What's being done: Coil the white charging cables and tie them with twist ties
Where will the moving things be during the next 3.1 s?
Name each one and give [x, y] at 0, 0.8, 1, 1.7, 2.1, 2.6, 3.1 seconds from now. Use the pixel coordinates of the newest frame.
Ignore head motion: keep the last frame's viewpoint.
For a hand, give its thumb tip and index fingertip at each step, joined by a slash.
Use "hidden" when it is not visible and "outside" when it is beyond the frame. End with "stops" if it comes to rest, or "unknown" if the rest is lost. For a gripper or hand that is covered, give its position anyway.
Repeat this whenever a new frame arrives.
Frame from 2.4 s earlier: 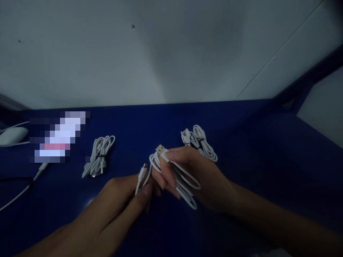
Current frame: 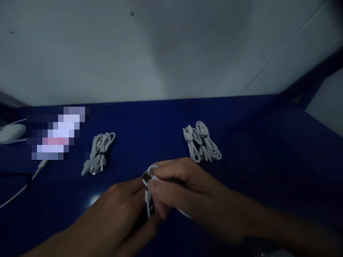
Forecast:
left hand: [160, 209]/[167, 221] [164, 211]/[178, 215] [162, 210]/[177, 217] [159, 211]/[173, 220] [163, 209]/[172, 221] [161, 208]/[164, 222] [158, 205]/[168, 217]
right hand: [146, 194]/[170, 223] [143, 211]/[178, 221] [143, 208]/[177, 218] [143, 209]/[177, 219] [144, 208]/[171, 217] [144, 199]/[176, 211] [147, 195]/[182, 209]

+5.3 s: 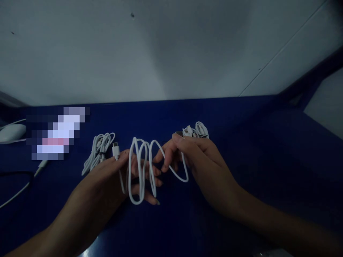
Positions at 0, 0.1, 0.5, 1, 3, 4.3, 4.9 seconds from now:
white USB charging cable: [146, 168] [144, 169] [141, 167] [136, 171] [135, 171] [137, 173] [140, 174]
right hand: [166, 134]/[166, 170] [165, 134]/[165, 168] [167, 134]/[163, 168] [145, 166]/[150, 193] [137, 188]/[134, 211] [141, 191]/[139, 212] [142, 197]/[145, 218]

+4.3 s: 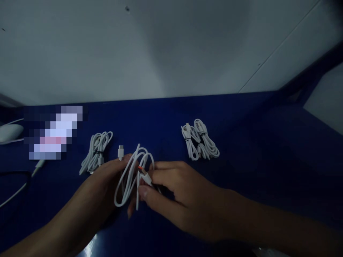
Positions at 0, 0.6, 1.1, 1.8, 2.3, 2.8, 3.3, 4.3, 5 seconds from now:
left hand: [139, 164]/[148, 168] [140, 175]/[145, 188] [130, 186]/[140, 174] [140, 174]/[131, 189] [140, 168]/[140, 186] [134, 185]/[130, 186] [136, 182]/[129, 186] [134, 184]/[128, 185] [143, 169]/[149, 169]
right hand: [139, 192]/[137, 213] [140, 198]/[144, 219] [140, 195]/[143, 222] [140, 191]/[147, 219] [140, 193]/[145, 220] [140, 193]/[145, 216] [140, 194]/[143, 212] [141, 193]/[142, 206] [140, 193]/[145, 208]

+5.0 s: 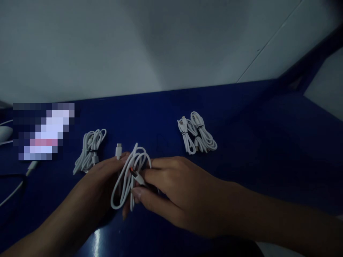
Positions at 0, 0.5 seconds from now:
left hand: [136, 166]/[142, 166] [126, 183]/[116, 185]

